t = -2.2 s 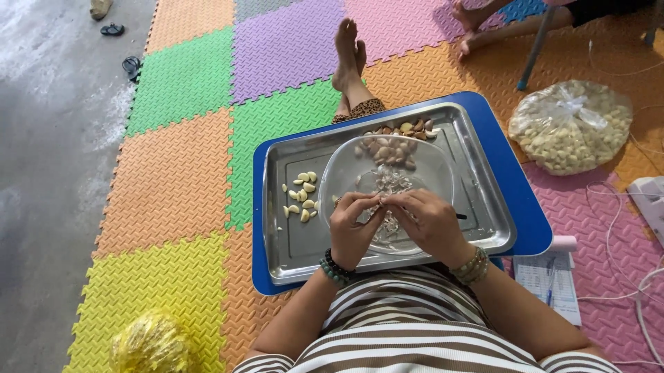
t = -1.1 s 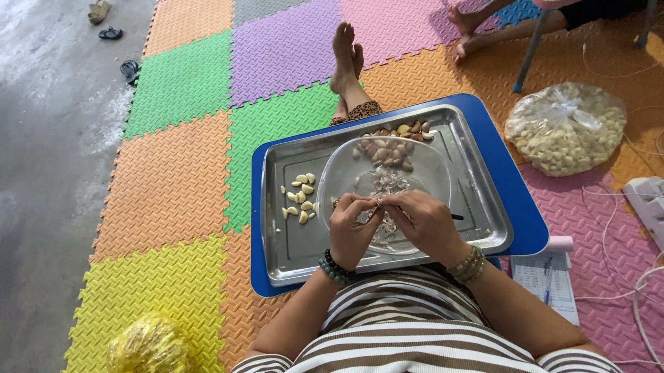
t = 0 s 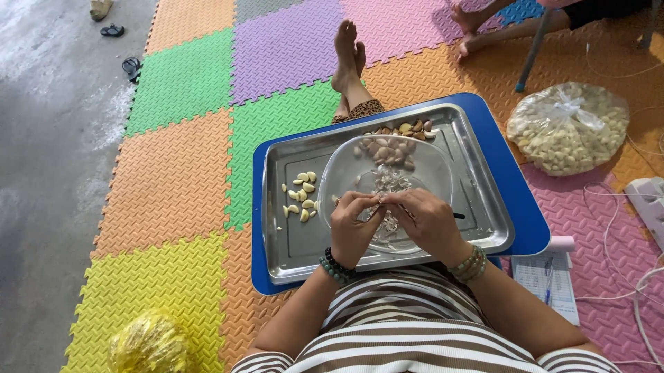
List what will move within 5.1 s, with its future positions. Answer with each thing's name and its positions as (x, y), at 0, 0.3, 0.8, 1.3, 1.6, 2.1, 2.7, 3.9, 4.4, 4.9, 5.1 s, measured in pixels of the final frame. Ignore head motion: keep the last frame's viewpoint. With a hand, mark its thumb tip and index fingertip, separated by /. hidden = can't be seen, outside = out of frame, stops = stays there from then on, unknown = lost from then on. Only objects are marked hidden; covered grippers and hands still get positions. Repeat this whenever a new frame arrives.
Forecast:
pale cashew nut: (380, 200) (384, 199) (382, 197) (379, 202) (364, 194) (377, 196) (380, 200) stops
left hand: (385, 205)/(379, 203) (387, 206)/(383, 201) (384, 206)/(379, 191) (384, 208)/(380, 193) (369, 199)/(369, 186) (380, 203)/(379, 187) (384, 207)/(383, 190) (388, 209)/(384, 197) stops
right hand: (387, 203)/(383, 200) (392, 200)/(388, 196) (385, 204)/(381, 196) (399, 193)/(395, 190) (398, 193)/(393, 191) (390, 201)/(385, 195) (391, 202)/(383, 195) (390, 202)/(382, 195) (387, 203)/(382, 197) (394, 201)/(387, 196) (395, 201)/(387, 196)

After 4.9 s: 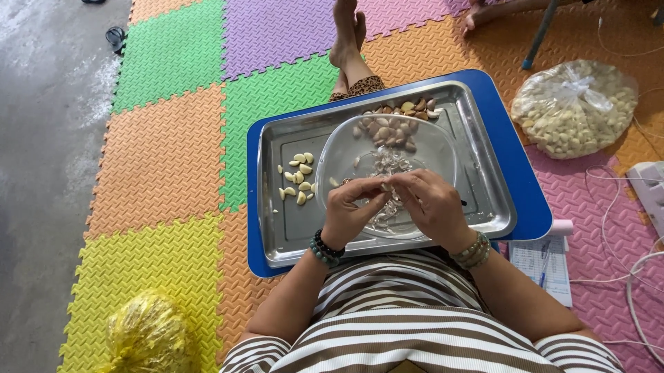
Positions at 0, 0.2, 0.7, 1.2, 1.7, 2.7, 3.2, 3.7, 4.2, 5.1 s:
right hand: (396, 184)/(388, 179) (396, 184)/(389, 179) (396, 181)/(389, 178) (401, 172)/(396, 167) (391, 186)/(387, 176) (394, 187)/(386, 181) (392, 186)/(384, 181) (408, 173)/(401, 167) (391, 186)/(388, 176) (392, 186)/(385, 180)

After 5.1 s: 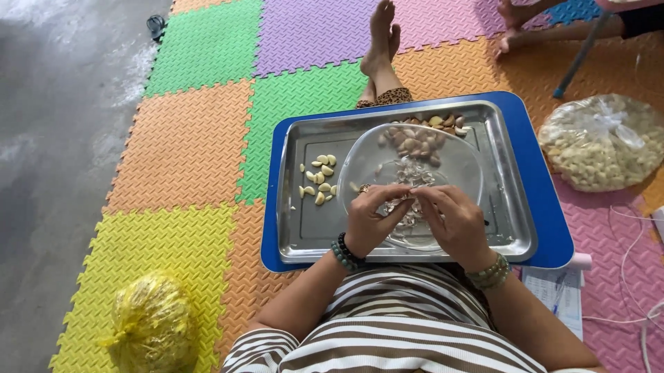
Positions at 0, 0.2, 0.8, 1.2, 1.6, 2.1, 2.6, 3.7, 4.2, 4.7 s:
pale cashew nut: (411, 194) (413, 195) (401, 184) (402, 185) (408, 188) (407, 190) (401, 186) (406, 191) stops
small black-handled knife: (485, 223) (486, 222) (454, 202) (445, 203) (487, 223) (487, 226) (445, 204) (492, 222) stops
left hand: (413, 200)/(410, 189) (414, 201)/(411, 190) (401, 189)/(399, 175) (403, 191)/(403, 179) (409, 197)/(406, 185) (409, 197)/(408, 184) (405, 194)/(396, 181) (412, 201)/(407, 185) stops
right hand: (419, 197)/(413, 191) (422, 194)/(417, 188) (435, 188)/(433, 182) (427, 190)/(421, 180) (421, 193)/(415, 183) (417, 194)/(413, 188) (426, 193)/(424, 181) (420, 201)/(414, 195) stops

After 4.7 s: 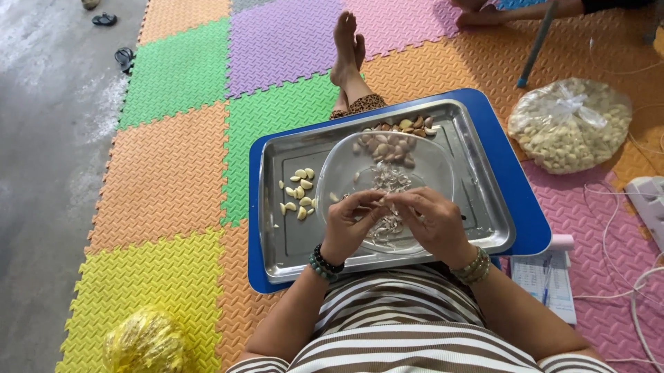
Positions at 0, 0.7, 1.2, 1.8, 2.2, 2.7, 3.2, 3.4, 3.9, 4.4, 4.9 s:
left hand: (390, 208)/(384, 194) (391, 208)/(385, 193) (390, 209)/(387, 195) (383, 204)/(380, 190) (388, 207)/(386, 193) (379, 199)/(376, 186) (387, 205)/(384, 192) (389, 206)/(385, 192) (384, 203)/(379, 188) (380, 199)/(377, 187) (386, 206)/(385, 194)
right hand: (395, 201)/(387, 196) (388, 207)/(384, 199) (395, 203)/(389, 200) (405, 192)/(399, 188) (394, 200)/(388, 194) (398, 196)/(391, 186) (391, 203)/(385, 197) (395, 202)/(388, 196) (400, 194)/(394, 189) (398, 197)/(390, 190) (394, 202)/(387, 197)

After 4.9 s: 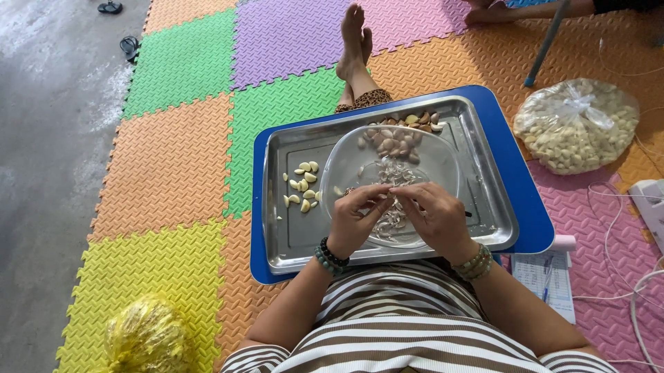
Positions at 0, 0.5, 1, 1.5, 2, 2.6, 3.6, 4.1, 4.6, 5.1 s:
left hand: (391, 200)/(390, 187) (390, 197)/(389, 186) (389, 197)/(384, 182) (390, 199)/(387, 186) (392, 201)/(391, 188) (390, 202)/(388, 187) (381, 194)/(377, 178) (381, 193)/(377, 183) (388, 196)/(380, 188) (398, 206)/(393, 193)

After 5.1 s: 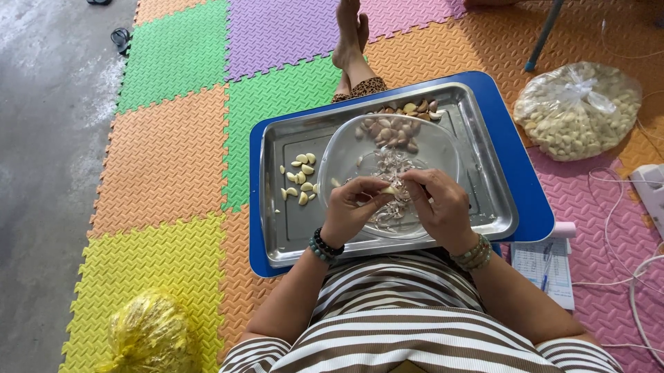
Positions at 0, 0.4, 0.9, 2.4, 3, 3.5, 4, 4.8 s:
small black-handled knife: (469, 205) (433, 201) (440, 190) (465, 203) (473, 202) stops
right hand: (408, 179)/(400, 175) (408, 180)/(401, 176) (424, 171)/(416, 168) (394, 189)/(389, 183) (401, 188)/(395, 183) (401, 190)/(395, 182) (400, 185)/(393, 182) (403, 184)/(398, 179)

